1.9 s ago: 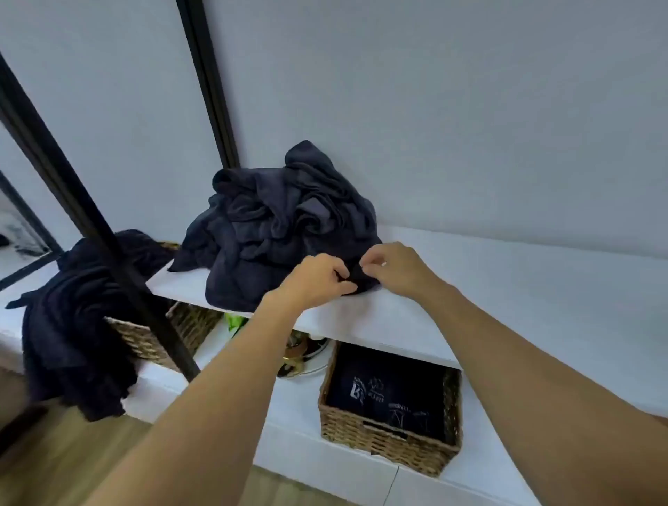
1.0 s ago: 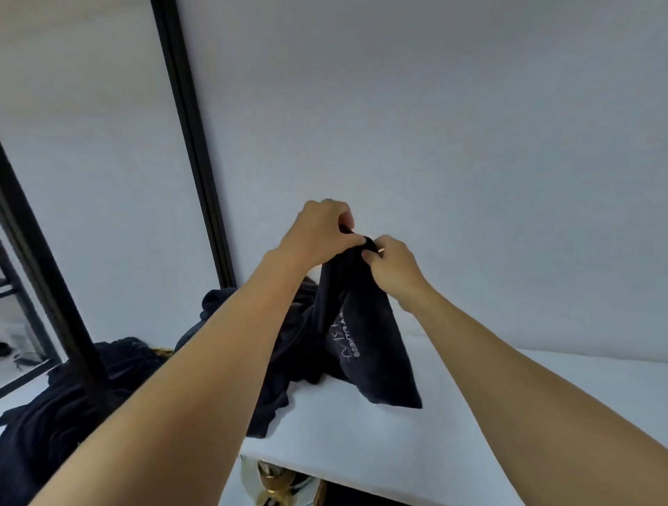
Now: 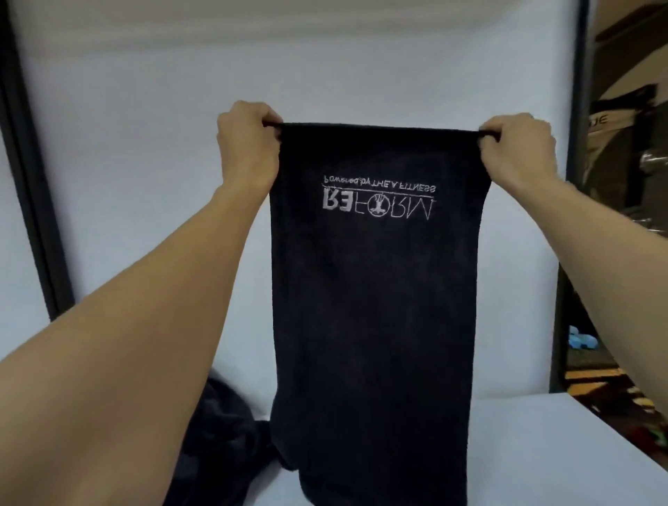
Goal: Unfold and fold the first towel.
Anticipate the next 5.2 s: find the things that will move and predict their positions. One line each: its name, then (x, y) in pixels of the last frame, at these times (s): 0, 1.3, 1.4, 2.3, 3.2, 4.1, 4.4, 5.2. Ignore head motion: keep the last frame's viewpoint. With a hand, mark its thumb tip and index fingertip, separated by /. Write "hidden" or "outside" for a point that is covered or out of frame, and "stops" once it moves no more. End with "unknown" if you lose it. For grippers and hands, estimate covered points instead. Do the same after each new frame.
dark navy towel with white logo: (374, 313) (394, 260) (389, 312) (383, 496) (388, 497) outside outside outside
left hand: (260, 135)/(281, 128) (238, 83)/(237, 75) (226, 136)/(224, 130) (311, 384)/(309, 387) (311, 425)/(312, 418) outside (313, 440)/(312, 421) (318, 406)/(313, 405)
right hand: (493, 139)/(476, 134) (612, 51)/(578, 45) (606, 112)/(568, 110) (440, 389)/(438, 392) (442, 413)/(447, 413) outside (457, 433)/(476, 438) (439, 400)/(445, 404)

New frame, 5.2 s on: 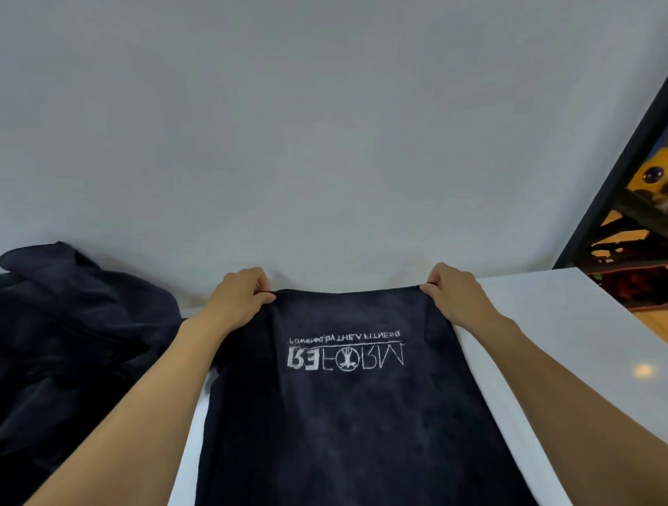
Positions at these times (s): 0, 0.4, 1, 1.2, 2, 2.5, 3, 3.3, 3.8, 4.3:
dark navy towel with white logo: (355, 402) (355, 398) (375, 216) (371, 180) (386, 404) (377, 384) (386, 380) (408, 401) (404, 426) (403, 466)
left hand: (270, 295)/(264, 295) (282, 310)/(281, 305) (201, 117)/(212, 100) (154, 84)/(176, 84) (235, 353)/(257, 342) (368, 353)/(355, 317) (329, 440)/(342, 407) (349, 349)/(363, 329) outside outside/(383, 505)
right hand: (425, 282)/(432, 286) (413, 292)/(424, 293) (538, 23)/outside (597, 7)/outside (504, 326)/(495, 314) (375, 335)/(370, 305) (426, 327)/(437, 319) (464, 406)/(472, 368) (481, 481)/(473, 429) outside/(431, 505)

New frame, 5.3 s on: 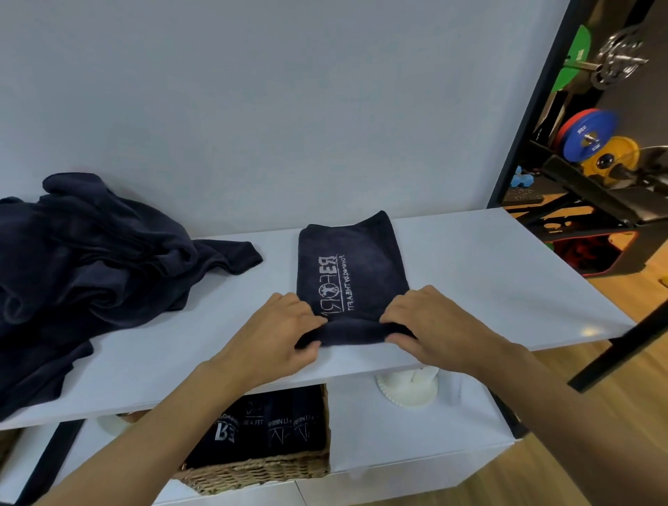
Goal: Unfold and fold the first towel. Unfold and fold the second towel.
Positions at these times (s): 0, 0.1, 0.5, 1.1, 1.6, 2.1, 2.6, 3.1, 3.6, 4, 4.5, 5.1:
dark navy towel with white logo: (351, 284) (353, 282) (350, 266) (350, 246) (351, 242) (353, 222) (344, 203) (357, 185) (398, 154) (504, 178) (511, 183) (477, 150)
left hand: (321, 340)/(325, 329) (320, 325)/(332, 315) (319, 311)/(324, 308) (314, 282)/(319, 281) (315, 288)/(318, 286) (327, 280)/(320, 268) (322, 244)/(314, 256) (333, 237)/(327, 236) (376, 214)/(363, 196) (481, 206)/(478, 189) (493, 203)/(491, 192) (355, 220)/(355, 213)
right hand: (384, 334)/(379, 324) (388, 321)/(380, 317) (387, 324)/(387, 307) (388, 279)/(386, 279) (389, 277)/(389, 270) (382, 279)/(377, 260) (364, 262)/(358, 245) (349, 253)/(345, 231) (380, 226)/(382, 219) (490, 209)/(497, 210) (503, 204)/(507, 224) (351, 192)/(345, 185)

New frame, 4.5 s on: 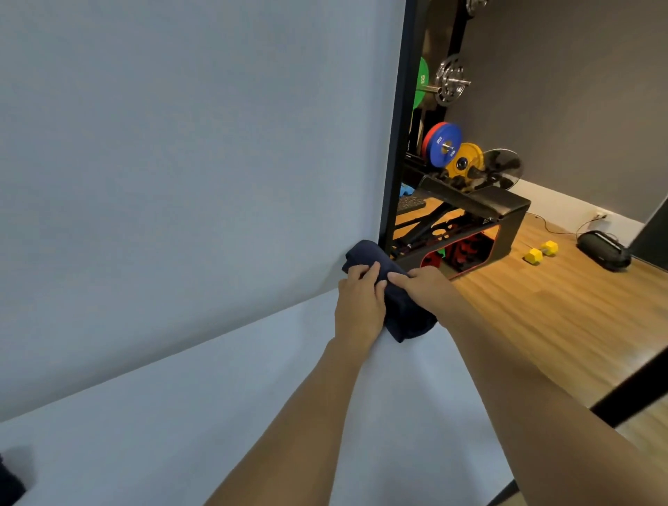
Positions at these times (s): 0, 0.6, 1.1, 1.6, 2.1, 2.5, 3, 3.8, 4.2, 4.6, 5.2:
dark navy towel with white logo: hidden hidden outside outside outside outside (79, 384) outside outside (18, 458) (72, 331)
left hand: (380, 277)/(375, 259) (190, 369)/(193, 349) outside unknown
right hand: (391, 272)/(401, 293) (165, 338)/(158, 322) outside outside unknown

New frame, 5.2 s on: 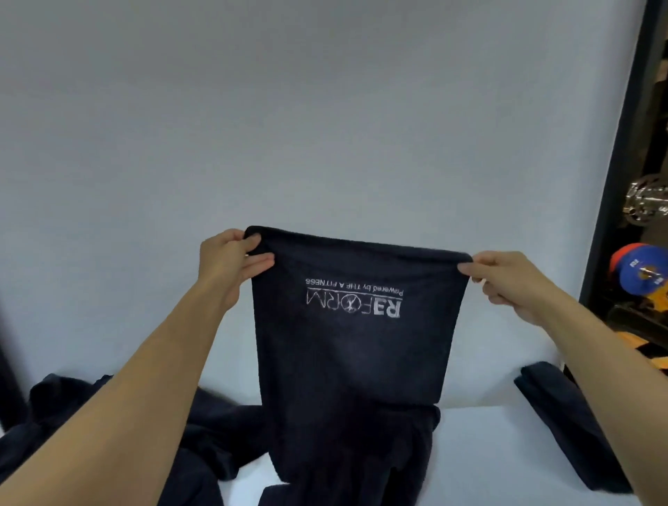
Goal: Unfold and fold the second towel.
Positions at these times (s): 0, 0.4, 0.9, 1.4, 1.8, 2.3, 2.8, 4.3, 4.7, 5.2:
dark navy towel with white logo: (355, 370) (345, 217) (334, 344) outside outside outside outside outside outside outside
left hand: (260, 239)/(258, 243) outside outside outside (255, 393)/(257, 409) (297, 421)/(294, 396) outside (262, 488)/(252, 483) (246, 477)/(240, 464) (253, 467)/(253, 467)
right hand: (461, 270)/(469, 279) outside outside outside (456, 388)/(460, 399) (424, 406)/(425, 392) outside (415, 432)/(414, 435) (418, 420)/(433, 433) (407, 409)/(411, 417)

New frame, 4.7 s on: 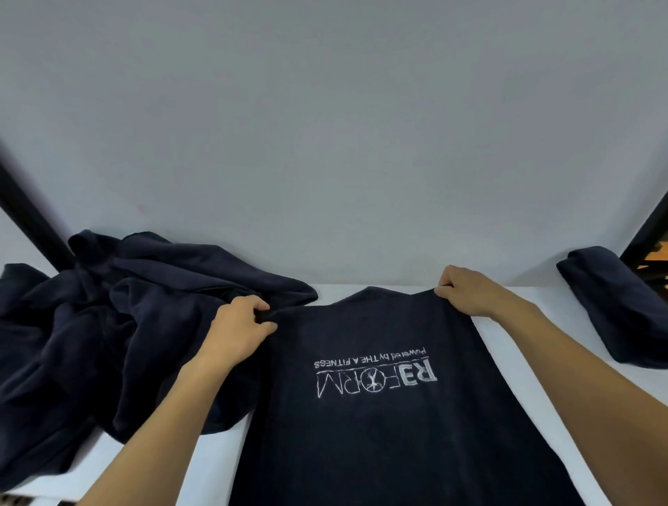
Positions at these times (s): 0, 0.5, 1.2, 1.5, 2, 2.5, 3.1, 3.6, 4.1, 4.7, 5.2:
dark navy towel with white logo: (386, 407) (390, 404) (387, 411) (387, 406) (381, 390) (382, 391) (389, 385) (399, 398) (403, 401) (401, 411) (400, 413)
left hand: (274, 323)/(268, 313) (280, 315)/(280, 315) (282, 312)/(275, 311) (272, 312)/(270, 312) (254, 301)/(274, 305) (274, 317)/(257, 309) (275, 307)/(273, 301) (317, 344)/(295, 347) (330, 351)/(329, 339) (293, 317)/(292, 327) (328, 308)/(315, 318)
right hand: (444, 291)/(459, 302) (435, 280)/(438, 287) (426, 287)/(426, 281) (414, 336)/(413, 309) (440, 268)/(432, 281) (414, 276)/(432, 286) (429, 247)/(425, 228) (461, 257)/(455, 245) (459, 270)/(455, 260) (446, 278)/(443, 268) (450, 277)/(446, 267)

